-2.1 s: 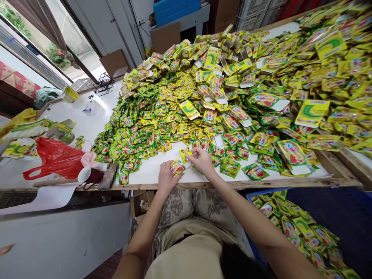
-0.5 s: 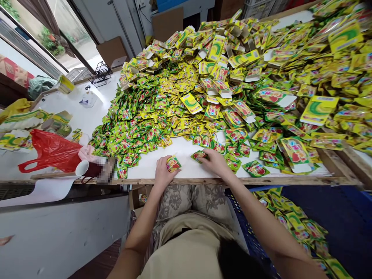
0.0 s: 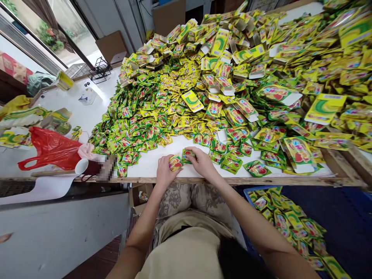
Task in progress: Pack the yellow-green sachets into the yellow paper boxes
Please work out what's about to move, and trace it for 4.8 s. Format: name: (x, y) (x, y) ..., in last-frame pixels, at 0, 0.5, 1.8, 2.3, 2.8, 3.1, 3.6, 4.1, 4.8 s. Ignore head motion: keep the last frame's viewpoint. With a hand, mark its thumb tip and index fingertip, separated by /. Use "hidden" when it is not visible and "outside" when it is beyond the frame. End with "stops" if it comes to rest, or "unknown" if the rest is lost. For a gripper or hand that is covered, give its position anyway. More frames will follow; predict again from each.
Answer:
yellow paper box: (175, 164) (176, 163) (176, 162) (178, 163) (180, 164) (181, 163) stops
left hand: (182, 168)/(174, 156) (183, 167)/(174, 156) (180, 166)/(176, 158) (182, 164)/(178, 157) (184, 166)/(181, 161) (183, 166)/(180, 161) (183, 170)/(182, 160) (184, 175)/(184, 157) (185, 175)/(182, 157)

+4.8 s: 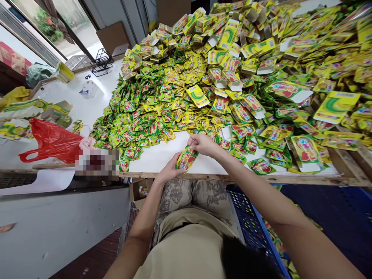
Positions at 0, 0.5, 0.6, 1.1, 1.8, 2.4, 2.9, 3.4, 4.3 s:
green watermelon-print sachet: (191, 151) (189, 155) (189, 155) (184, 156) (183, 156) (183, 155) (185, 157) (188, 155) (191, 160)
left hand: (187, 171)/(185, 153) (187, 171)/(185, 153) (187, 170)/(185, 153) (188, 163)/(183, 157) (189, 162)/(182, 157) (188, 161)/(183, 156) (190, 168)/(186, 159) (191, 171)/(188, 156) (183, 163)/(185, 155)
right hand: (190, 149)/(188, 147) (189, 150)/(185, 150) (189, 150)/(185, 150) (187, 154)/(180, 153) (188, 154)/(184, 152) (187, 155)/(185, 152) (188, 152)/(187, 155) (190, 150)/(190, 152) (203, 158)/(195, 159)

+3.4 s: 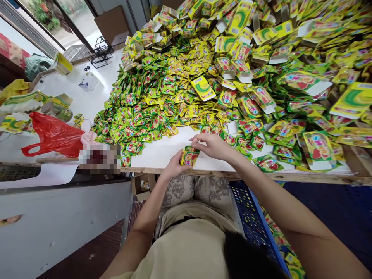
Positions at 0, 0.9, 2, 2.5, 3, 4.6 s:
left hand: (194, 167)/(190, 152) (186, 159)/(188, 151) (200, 171)/(198, 163) (200, 168)/(196, 162) (199, 170)/(197, 163) (197, 166)/(196, 157)
right hand: (193, 145)/(193, 148) (207, 154)/(199, 155) (196, 147)/(194, 149) (198, 144)/(195, 147) (197, 146)/(195, 149) (195, 154)/(193, 158)

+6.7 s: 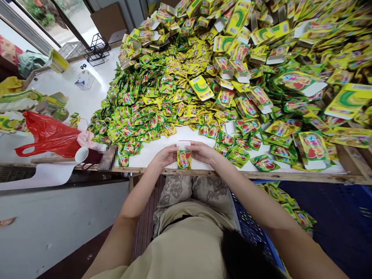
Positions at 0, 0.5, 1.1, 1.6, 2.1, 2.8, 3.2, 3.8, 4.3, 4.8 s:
yellow paper box: (184, 158) (184, 159) (184, 159) (184, 159) (185, 158) (184, 158) (194, 158) hidden hidden hidden
left hand: (181, 149)/(182, 146) (183, 150)/(183, 146) (184, 152)/(183, 149) (183, 146)/(181, 148) (183, 145)/(181, 147) (182, 151)/(181, 148) (177, 146)/(177, 142) (176, 128)/(170, 118) (163, 152)/(160, 143) (166, 156)/(165, 152)
right hand: (185, 148)/(181, 144) (185, 148)/(181, 142) (185, 154)/(182, 149) (183, 150)/(183, 148) (184, 147)/(184, 147) (188, 152)/(186, 149) (200, 151)/(197, 150) (212, 147)/(212, 134) (223, 150)/(216, 148) (224, 156)/(221, 152)

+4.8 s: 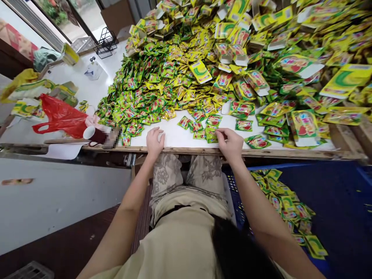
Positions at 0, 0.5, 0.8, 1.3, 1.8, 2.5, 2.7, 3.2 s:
right hand: (217, 132)/(215, 130) (214, 134)/(213, 132) (214, 134)/(213, 133) (212, 135)/(211, 133) (211, 135)/(209, 133) (211, 135)/(210, 137) (211, 133)/(209, 136) (215, 130)/(212, 132)

